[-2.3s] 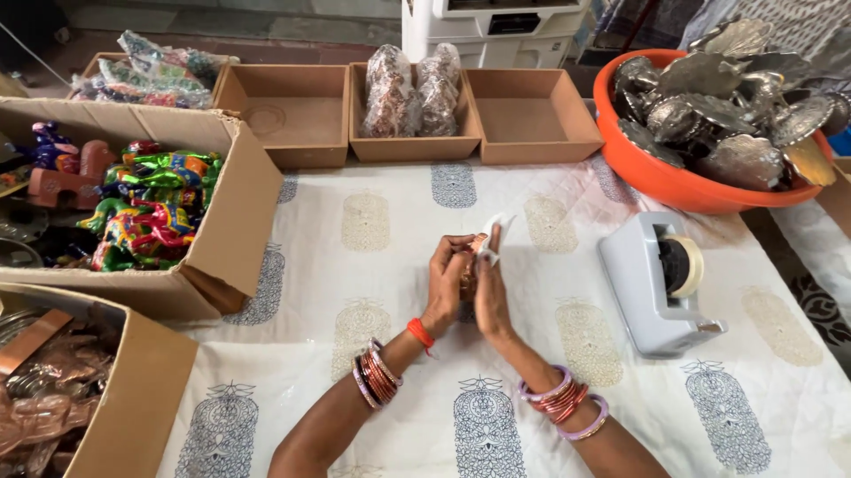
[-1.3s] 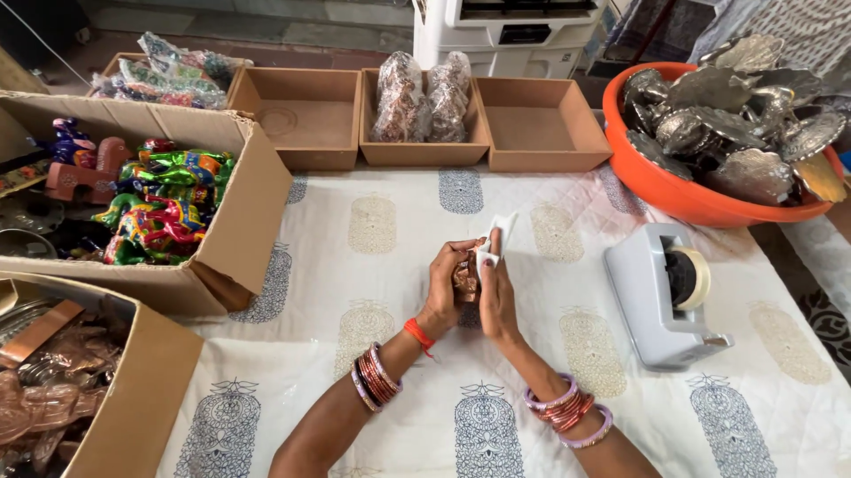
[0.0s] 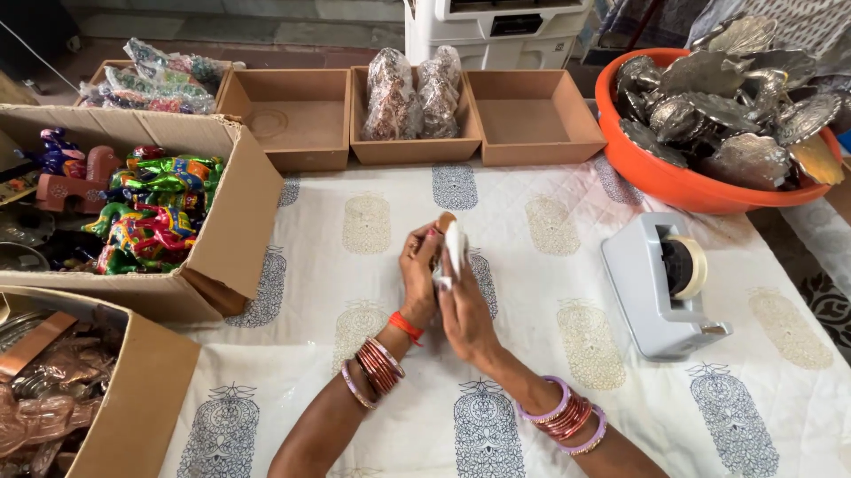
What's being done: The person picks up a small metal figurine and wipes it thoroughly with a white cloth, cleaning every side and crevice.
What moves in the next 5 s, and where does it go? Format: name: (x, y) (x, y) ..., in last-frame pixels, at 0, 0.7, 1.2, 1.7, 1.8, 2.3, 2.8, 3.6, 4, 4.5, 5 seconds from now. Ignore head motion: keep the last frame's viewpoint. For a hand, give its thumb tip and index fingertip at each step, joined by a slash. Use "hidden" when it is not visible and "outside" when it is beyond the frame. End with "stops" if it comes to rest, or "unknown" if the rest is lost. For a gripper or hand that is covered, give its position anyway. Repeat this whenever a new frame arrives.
small copper metal figurine: (440, 247) (441, 247) (450, 246) (454, 247) (478, 264) (461, 266) (455, 262) (454, 259) (473, 275) (468, 271) (460, 268)
white wiping cloth: (452, 252) (457, 255) (462, 262) (467, 266) (494, 259) (480, 257) (470, 256) (469, 260) (493, 250) (487, 253) (478, 258)
left hand: (433, 234)/(438, 227) (432, 238)/(438, 231) (441, 241)/(446, 235) (444, 241)/(450, 234) (469, 252)/(475, 246) (454, 248)/(454, 245) (446, 246)/(448, 246) (443, 246)/(446, 244) (463, 251)/(465, 252) (459, 250)/(461, 250) (448, 250)/(452, 250)
right hand: (447, 284)/(454, 248) (446, 283)/(451, 248) (453, 283)/(459, 252) (468, 280)/(474, 250) (496, 263)/(478, 255) (487, 267)/(491, 237) (476, 270)/(477, 238) (481, 271)/(489, 237) (503, 262)/(490, 244) (494, 263)/(489, 237) (476, 267)/(483, 240)

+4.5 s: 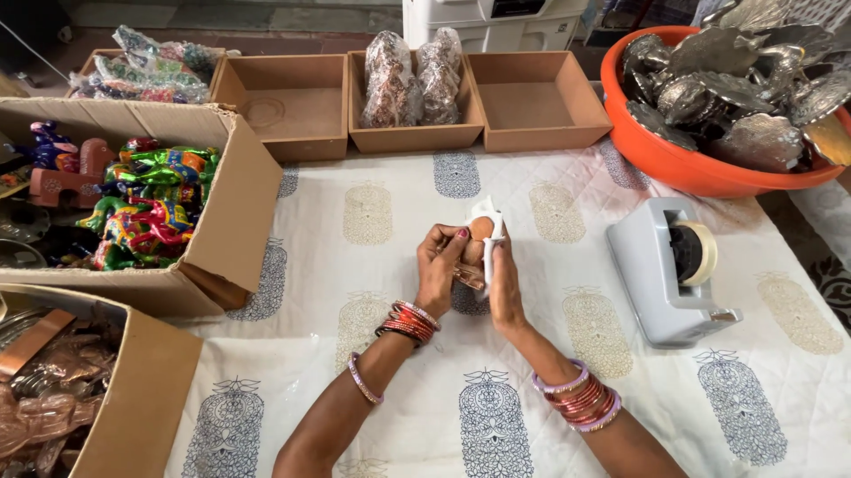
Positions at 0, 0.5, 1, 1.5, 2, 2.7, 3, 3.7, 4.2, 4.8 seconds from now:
small copper metal figurine: (472, 255) (463, 253) (452, 250) (463, 258) (463, 238) (448, 235) (484, 263) (462, 244) (483, 241) (489, 239)
white wiping cloth: (491, 236) (482, 242) (471, 258) (481, 247) (471, 249) (456, 257) (500, 229) (472, 240) (494, 239) (496, 247)
left hand: (462, 234)/(464, 234) (451, 234)/(455, 235) (438, 230)/(444, 228) (448, 234)/(449, 233) (453, 229)/(463, 215) (441, 230)/(453, 228) (482, 248)/(490, 237) (457, 231)/(469, 216) (482, 248)/(482, 220) (481, 251)/(489, 228)
right hand: (499, 247)/(492, 221) (480, 251)/(486, 224) (479, 259)/(477, 232) (479, 268)/(475, 240) (476, 262)/(483, 227) (464, 271)/(468, 234) (513, 246)/(522, 215) (484, 258)/(485, 223) (505, 246)/(516, 213) (510, 251)/(493, 240)

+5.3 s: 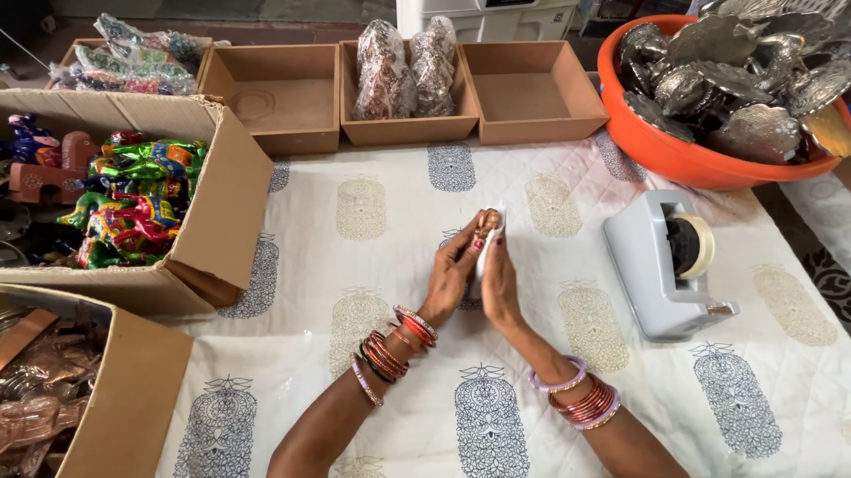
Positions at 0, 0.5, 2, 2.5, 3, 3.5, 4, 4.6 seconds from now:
small copper metal figurine: (485, 231) (499, 234) (444, 226) (442, 223) (448, 229) (454, 241) (454, 241) (460, 234)
white wiping cloth: (489, 244) (492, 266) (460, 247) (458, 248) (468, 247) (481, 252) (472, 247) (472, 249)
left hand: (479, 245)/(483, 216) (492, 252)/(496, 218) (447, 234)/(432, 207) (449, 230)/(432, 207) (453, 237)/(441, 215) (468, 242)/(457, 216) (459, 236)/(466, 233) (460, 230)/(466, 227)
right hand: (501, 240)/(492, 219) (513, 240)/(488, 234) (461, 268)/(468, 230) (459, 273)/(464, 231) (475, 260)/(477, 234) (497, 245)/(475, 257) (486, 246)/(479, 217) (477, 257)/(480, 219)

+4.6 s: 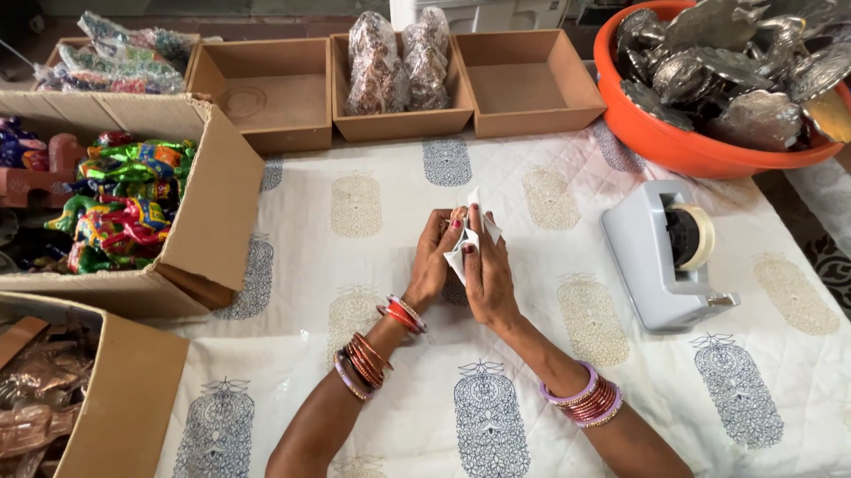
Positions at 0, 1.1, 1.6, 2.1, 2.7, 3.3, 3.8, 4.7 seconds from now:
small copper metal figurine: (456, 226) (439, 232) (379, 249) (382, 236) (382, 236) (402, 237) (408, 244) (421, 221)
white wiping cloth: (468, 242) (463, 257) (474, 249) (472, 257) (457, 241) (522, 216) (493, 226) (458, 232)
left hand: (456, 222)/(463, 219) (436, 212)/(425, 214) (441, 207)/(431, 182) (477, 239)/(472, 216) (460, 211)/(447, 198) (414, 225)/(375, 234) (420, 227)/(385, 221) (424, 219)/(399, 198)
right hand: (473, 249)/(476, 211) (477, 231)/(457, 212) (504, 223)/(474, 211) (491, 215)/(466, 217) (456, 248)/(456, 226) (544, 208)/(547, 191) (521, 218)/(513, 205) (458, 256)/(453, 232)

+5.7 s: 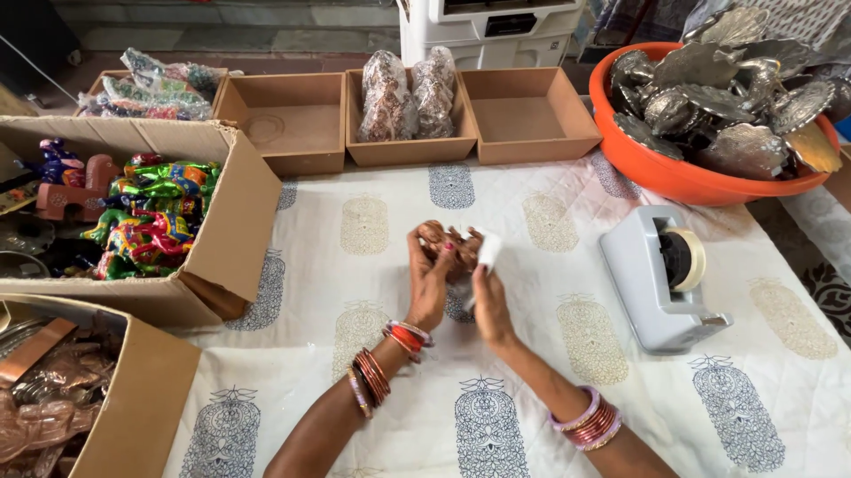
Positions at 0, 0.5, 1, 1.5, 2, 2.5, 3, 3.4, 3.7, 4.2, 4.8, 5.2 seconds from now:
small copper metal figurine: (451, 248) (443, 249) (439, 248) (442, 246) (446, 247) (428, 253) (424, 261) (437, 271) (433, 264) (443, 257) (445, 250) (456, 253)
white wiping cloth: (487, 252) (468, 233) (462, 234) (468, 238) (473, 245) (457, 274) (446, 261) (458, 245) (457, 255) (467, 259) (481, 253) (475, 245)
left hand: (450, 246)/(434, 225) (446, 241)/(441, 223) (444, 245)/(437, 219) (445, 241)/(434, 213) (450, 246)/(438, 217) (415, 236)/(421, 227) (420, 241)/(435, 237) (440, 244)/(449, 244) (431, 240)/(440, 233) (433, 238)/(442, 232) (448, 245)/(423, 226) (471, 261)/(436, 227)
right hand: (487, 263)/(467, 251) (465, 270)/(468, 232) (459, 270)/(461, 233) (457, 271)/(461, 230) (460, 277)/(476, 234) (459, 288)/(450, 273) (449, 288)/(442, 259) (462, 279)/(464, 242) (457, 283)/(456, 252) (464, 273)/(450, 263) (472, 274)/(460, 251) (498, 263)/(462, 265)

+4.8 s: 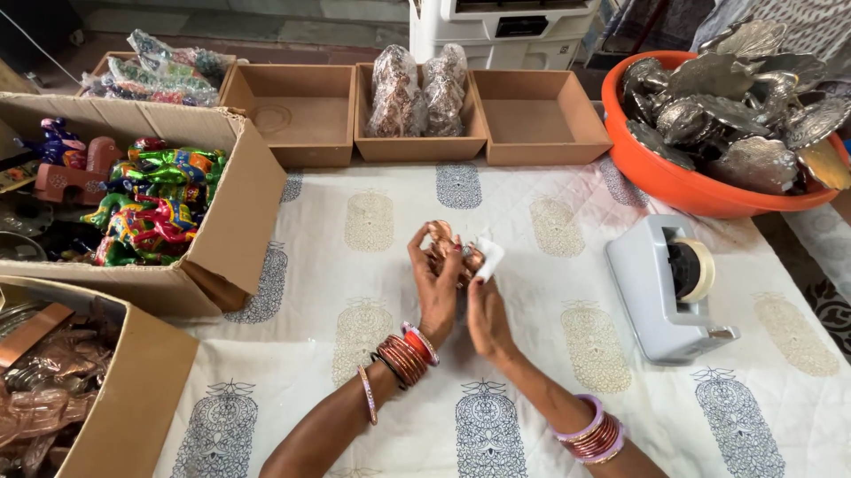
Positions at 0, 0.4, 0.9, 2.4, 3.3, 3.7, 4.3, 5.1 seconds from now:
small copper metal figurine: (452, 254) (464, 257) (468, 264) (445, 265) (487, 269) (458, 262) (444, 259) (480, 288)
white wiping cloth: (488, 258) (482, 249) (486, 251) (465, 251) (505, 258) (476, 267) (461, 266) (515, 240)
left hand: (455, 248)/(431, 227) (478, 266)/(444, 230) (463, 262)/(465, 248) (430, 239)/(458, 239) (491, 272)/(484, 258) (451, 247)/(458, 250) (433, 243)/(443, 250) (474, 266)/(485, 272)
right hand: (478, 279)/(466, 255) (505, 269)/(467, 268) (489, 281)/(469, 274) (470, 285)/(468, 244) (504, 273)/(479, 268) (471, 293)/(474, 255) (457, 294)/(456, 258) (500, 264)/(505, 237)

